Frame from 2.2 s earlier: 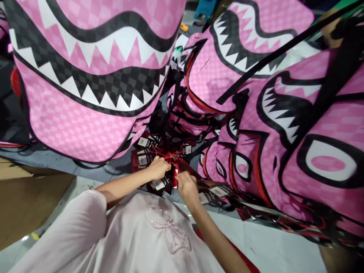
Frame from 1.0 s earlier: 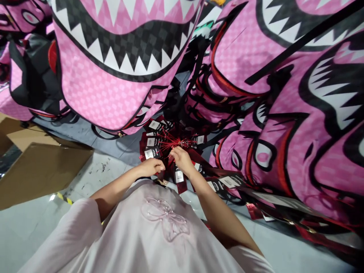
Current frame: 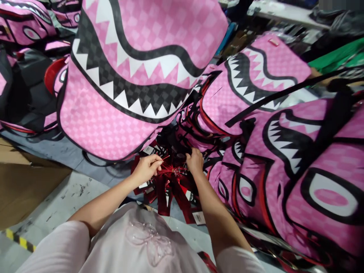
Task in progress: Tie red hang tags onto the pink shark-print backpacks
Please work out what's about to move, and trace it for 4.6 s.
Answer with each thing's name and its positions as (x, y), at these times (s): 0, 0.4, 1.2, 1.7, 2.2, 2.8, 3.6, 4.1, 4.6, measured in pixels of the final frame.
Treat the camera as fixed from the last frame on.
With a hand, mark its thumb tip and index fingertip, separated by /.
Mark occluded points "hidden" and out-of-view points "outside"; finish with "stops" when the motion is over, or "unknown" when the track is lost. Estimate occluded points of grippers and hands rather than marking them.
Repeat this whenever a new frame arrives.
red hang tag with white label: (162, 190) (160, 177) hidden hidden (171, 155) (174, 151) stops
left hand: (161, 162)/(162, 165) (167, 147)/(169, 150) (176, 144)/(179, 145) (180, 144)/(178, 145) (174, 147)/(177, 142) (182, 143)/(182, 144) (178, 145)/(179, 146) (176, 144)/(178, 145) (175, 144)/(177, 146)
right hand: (188, 155)/(190, 149) (197, 155)/(196, 154) (187, 150)/(185, 147) (190, 149)/(186, 149) (188, 142)/(185, 143) (186, 141)/(185, 142) (182, 145)/(181, 147) (181, 144)/(180, 147) (179, 144)/(179, 144)

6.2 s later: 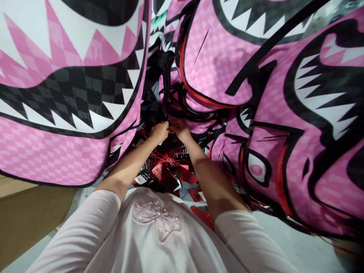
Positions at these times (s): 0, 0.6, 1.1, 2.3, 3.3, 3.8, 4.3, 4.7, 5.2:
red hang tag with white label: hidden hidden hidden hidden hidden (179, 175) (179, 178) (181, 169) (170, 140)
left hand: (169, 130)/(169, 129) (168, 131)/(169, 130) (168, 130)/(169, 130) (164, 133)/(167, 126) (173, 163)/(172, 161) (171, 164)/(172, 162) (167, 157)/(168, 153) (181, 152)/(182, 153) (164, 119)/(167, 116)
right hand: (170, 127)/(173, 125) (170, 129)/(173, 127) (171, 129)/(173, 127) (188, 141)/(187, 140) (179, 173)/(177, 175) (185, 172)/(183, 172) (189, 178)/(186, 179) (181, 157)/(180, 159) (179, 117)/(177, 111)

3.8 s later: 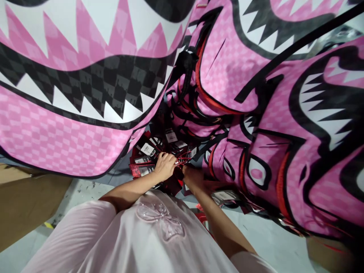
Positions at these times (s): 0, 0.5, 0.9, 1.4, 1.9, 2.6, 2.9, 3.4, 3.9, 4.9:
red hang tag with white label: (181, 176) (181, 179) (188, 170) (177, 141) (175, 139) (173, 142) (173, 141) (176, 141) (176, 138) (176, 136)
left hand: (176, 165)/(176, 163) (172, 157)/(173, 154) (189, 153)/(190, 154) (173, 120)/(177, 118) (173, 119)/(178, 119) (170, 123)/(176, 124) (170, 124)/(177, 124) (181, 123)/(185, 123) (173, 125)/(174, 122) (180, 121)/(182, 123)
right hand: (188, 174)/(185, 173) (191, 180)/(188, 180) (188, 158)/(187, 160) (187, 120)/(185, 113) (192, 119)/(186, 117) (193, 127)/(185, 123) (192, 126)/(186, 123) (192, 127)/(187, 122) (189, 126)/(186, 125) (187, 124)/(182, 125)

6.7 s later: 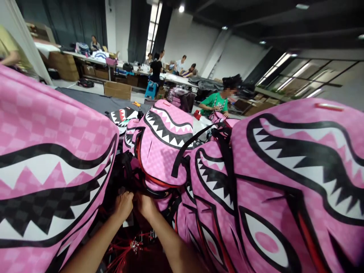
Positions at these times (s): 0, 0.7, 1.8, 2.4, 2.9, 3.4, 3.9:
left hand: (129, 197)/(133, 198) (124, 192)/(130, 192) (120, 190)/(125, 187) (136, 192)/(132, 192) (135, 194)/(133, 193) (129, 196)/(131, 197) (129, 197)/(131, 198)
right hand: (139, 199)/(136, 202) (138, 198)/(137, 201) (138, 196)/(136, 197) (138, 195)/(135, 196) (135, 196)/(132, 195) unknown

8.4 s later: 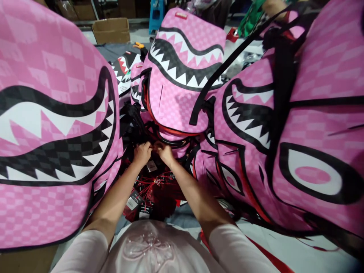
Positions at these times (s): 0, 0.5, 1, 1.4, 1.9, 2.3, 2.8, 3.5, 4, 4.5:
red hang tag with white label: (152, 165) (151, 165) (151, 165) (151, 165) (151, 165) (160, 159) (158, 159) (142, 144) stops
pink shark-print backpack: (181, 72) (181, 72) (181, 68) (179, 66) (175, 71) (175, 69) (175, 69) (186, 74) (190, 79) (183, 73)
pink shark-print backpack: (166, 137) (167, 138) (159, 122) (157, 127) (146, 134) (145, 135) (145, 135) (140, 120) (140, 124) (146, 124)
pink shark-print backpack: (177, 152) (170, 146) (163, 140) (161, 141) (160, 146) (164, 141) (162, 134) (152, 124) (151, 125) (154, 135)
left hand: (149, 148)/(151, 147) (152, 139)/(150, 129) (132, 127)/(131, 128) (128, 122)/(131, 120) (131, 124)/(133, 120) (155, 151)/(156, 148) (155, 159)/(155, 152) (153, 168)/(154, 158) (147, 156)/(147, 151) (151, 165)/(152, 156)
right hand: (158, 148)/(154, 147) (166, 147)/(167, 144) (181, 127)/(185, 128) (182, 127)/(183, 130) (180, 175)/(180, 172) (170, 156)/(168, 153) (170, 147)/(170, 146) (171, 138)/(173, 136) (171, 138)/(171, 136) (171, 148)/(172, 147)

